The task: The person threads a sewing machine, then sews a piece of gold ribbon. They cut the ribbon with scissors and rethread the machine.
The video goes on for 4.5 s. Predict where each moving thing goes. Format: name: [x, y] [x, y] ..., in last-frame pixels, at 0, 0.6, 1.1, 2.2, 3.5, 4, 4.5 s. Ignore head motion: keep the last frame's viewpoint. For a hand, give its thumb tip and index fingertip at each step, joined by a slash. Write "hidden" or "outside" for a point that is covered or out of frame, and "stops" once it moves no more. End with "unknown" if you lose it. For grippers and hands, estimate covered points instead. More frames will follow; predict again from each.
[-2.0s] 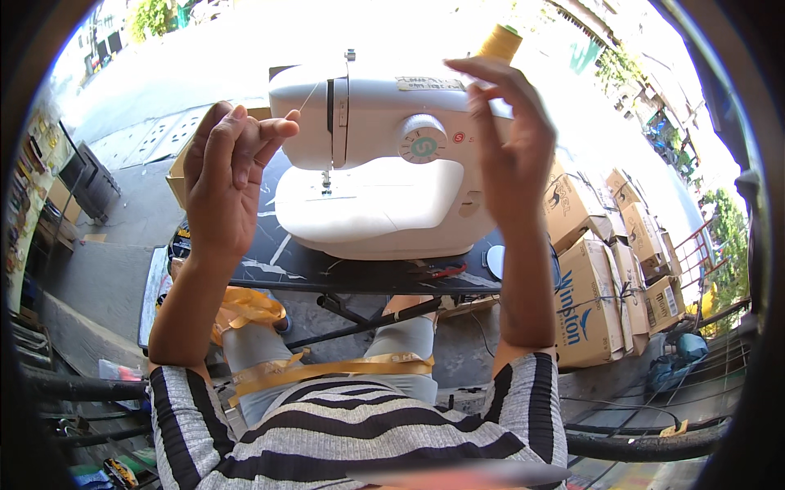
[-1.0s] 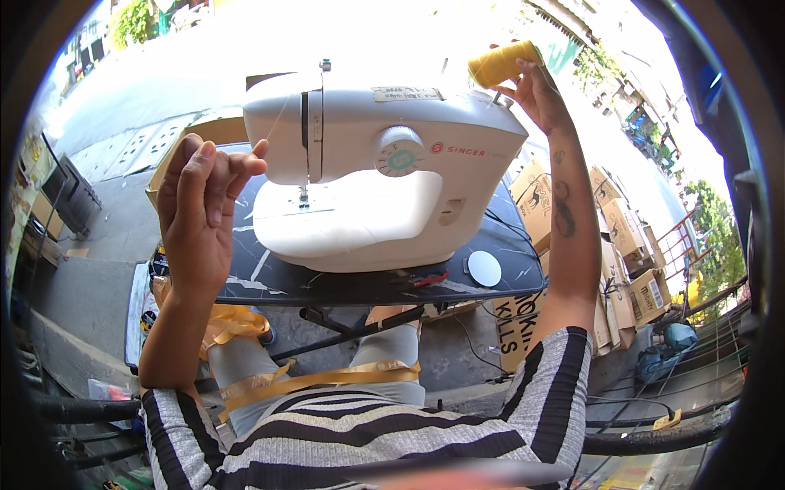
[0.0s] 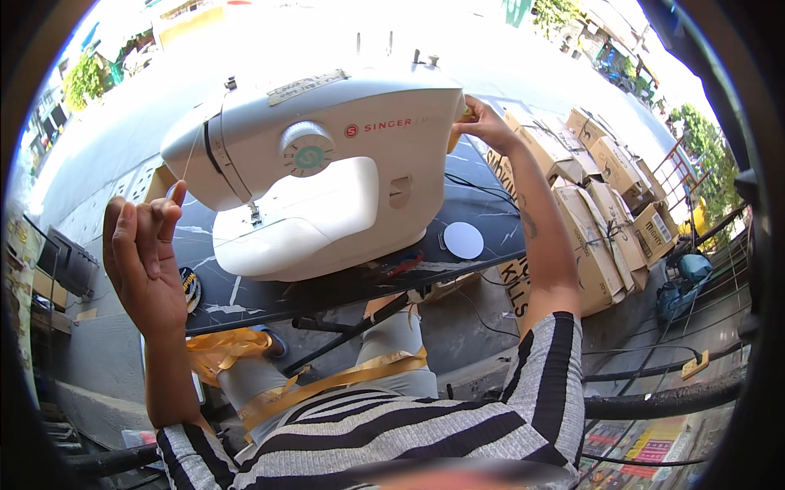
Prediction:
yellow thread spool: [459, 127] [438, 143] hidden hidden hidden hidden hidden
red and blue thread snips: [402, 266] [402, 266] [394, 271] [298, 373] hidden [416, 252] [416, 252]
strand of yellow thread: [190, 156] hidden hidden [274, 295] [272, 300] [263, 294] [280, 288]
left hand: [123, 217]/[138, 237] [172, 281]/[186, 294] [229, 312]/[255, 324] [276, 389]/[269, 394] [280, 386]/[275, 388] [274, 384]/[271, 387] [295, 362]/[291, 341]
right hand: [450, 128]/[445, 101] [435, 155]/[437, 123] [415, 269]/[406, 253] [299, 367]/[296, 384] [421, 264]/[416, 246] [279, 340]/[255, 331] [278, 270]/[260, 265]

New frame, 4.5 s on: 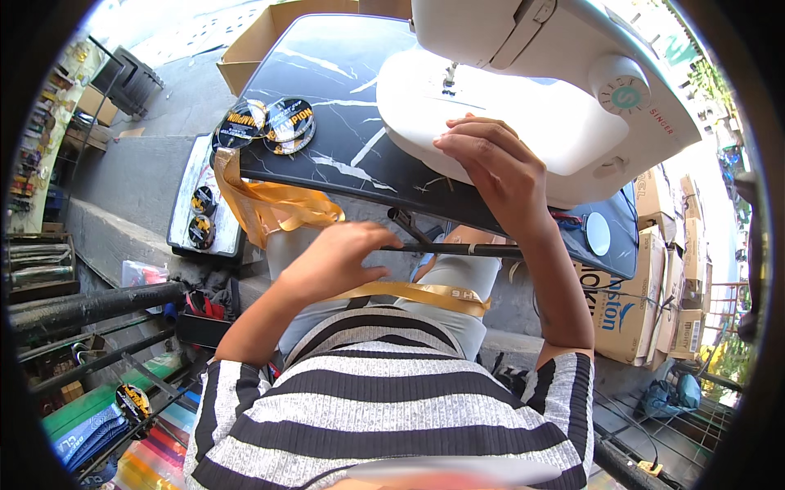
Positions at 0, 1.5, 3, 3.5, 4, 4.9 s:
strand of yellow thread: [449, 180] hidden [471, 125] [487, 123] [494, 143] [514, 187]
left hand: [395, 264]/[404, 239] [478, 100]/[458, 81] [459, 111]/[454, 115] [477, 82]/[482, 88] [485, 99]/[487, 98] [554, 51]/[556, 1]
right hand: [453, 159]/[442, 143] [462, 143]/[453, 136] [455, 156]/[457, 145] [498, 145]/[502, 150] [497, 178]/[498, 188] [488, 244]/[492, 245]

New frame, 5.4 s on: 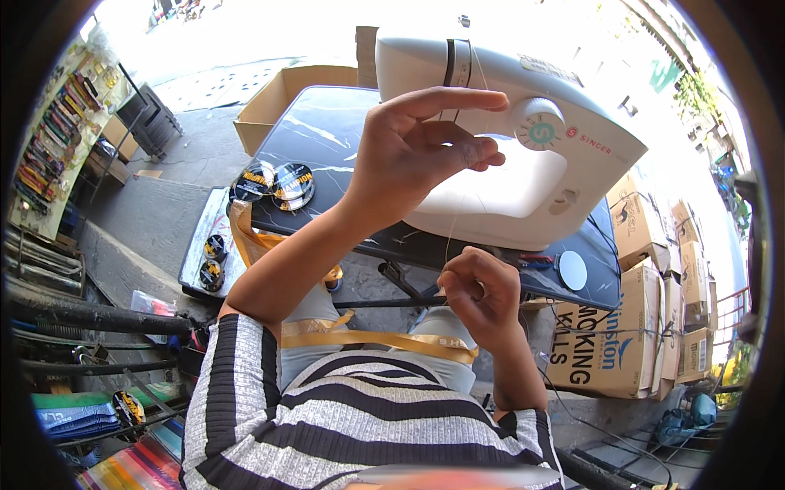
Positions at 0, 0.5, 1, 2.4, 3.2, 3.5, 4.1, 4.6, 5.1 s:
strand of yellow thread: [451, 228] [454, 229] [443, 221] [409, 103] [407, 75] [408, 62] [408, 67] [404, 60] [404, 39]
left hand: [483, 147]/[495, 96] [470, 156]/[480, 111] [450, 160]/[454, 145] [432, 34]/[432, 57] outside/[436, 11] outside/[446, 11] outside/[450, 11] outside/[439, 4] outside/[407, 12]
right hand: [447, 279]/[448, 282] [441, 284]/[442, 284] [439, 277]/[439, 281] [400, 216]/[395, 195] [639, 152]/[632, 129] [644, 135]/[617, 127] [635, 141]/[626, 132] [643, 142]/[622, 134] [644, 128]/[616, 129]

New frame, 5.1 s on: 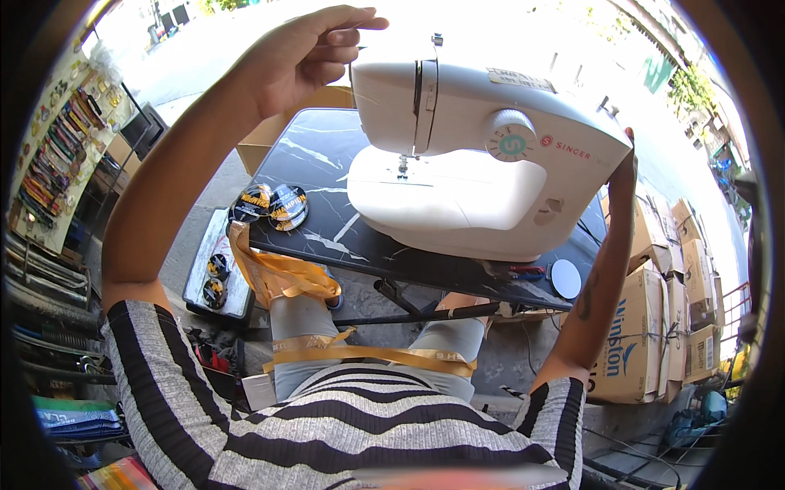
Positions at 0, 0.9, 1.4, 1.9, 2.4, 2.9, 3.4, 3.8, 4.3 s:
yellow thread spool: hidden hidden hidden hidden hidden [607, 171] [585, 190] [575, 188] [577, 190]
strand of yellow thread: [378, 64] [404, 248] hidden hidden hidden hidden hidden hidden hidden
left hand: [367, 18]/[380, 36] [407, 149]/[423, 161] [402, 156]/[415, 162] [391, 160]/[399, 171] [370, 145]/[362, 177] [392, 182]/[370, 206] [373, 191]/[356, 214] [367, 188]/[354, 211] unknown
right hand: [631, 128]/[603, 133] [454, 194]/[437, 193] [431, 167]/[411, 154] [583, 222]/[592, 204] [566, 189]/[585, 163] [590, 170]/[599, 152] [569, 192]/[588, 154] [564, 201]/[577, 175] [562, 201]/[584, 176]

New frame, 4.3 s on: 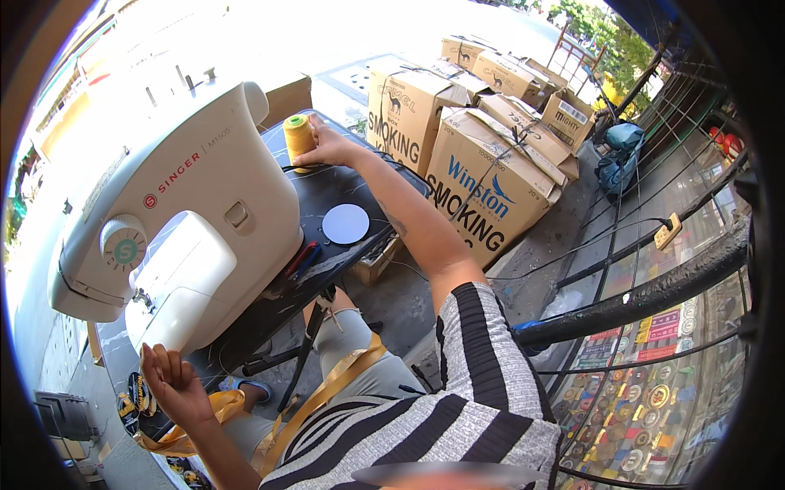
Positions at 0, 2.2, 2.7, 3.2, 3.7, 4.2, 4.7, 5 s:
right hand: [292, 165]/[298, 122] [348, 55]/[349, 46] [370, 110]/[370, 106] [355, 110]/[346, 111] [295, 11]/[293, 12] [386, 100]/[379, 96] [415, 142]/[430, 122] [220, 323]/[198, 304]

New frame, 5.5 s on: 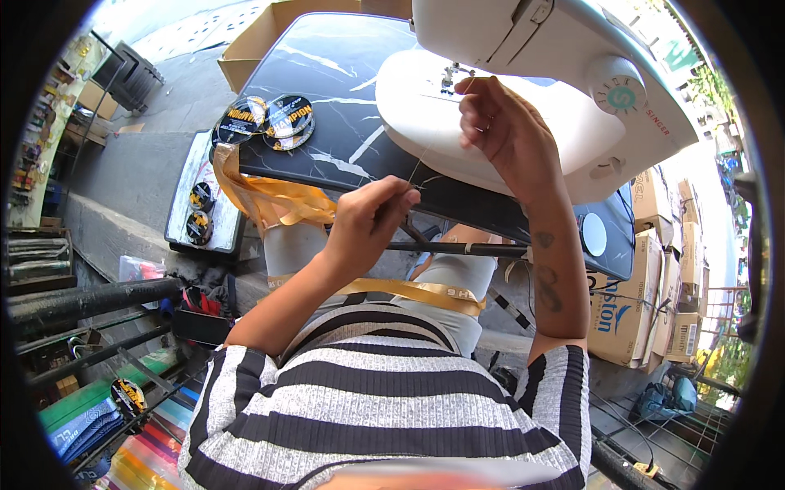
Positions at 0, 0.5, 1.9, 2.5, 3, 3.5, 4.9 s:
strand of yellow thread: [416, 168] [476, 75] [461, 70] [459, 70] [452, 69] [445, 192] [415, 172]
left hand: [416, 199]/[410, 197] [400, 150]/[388, 114] [440, 73]/[427, 69] [440, 73]/[427, 67] [444, 72]/[431, 60] [437, 138]/[432, 142] [401, 232]/[403, 235]
right hand: [484, 82]/[451, 83] [488, 77]/[452, 87] [472, 79]/[464, 69] [469, 76]/[469, 61] [455, 101]/[464, 92] [488, 196]/[496, 177] [686, 132]/[678, 120]

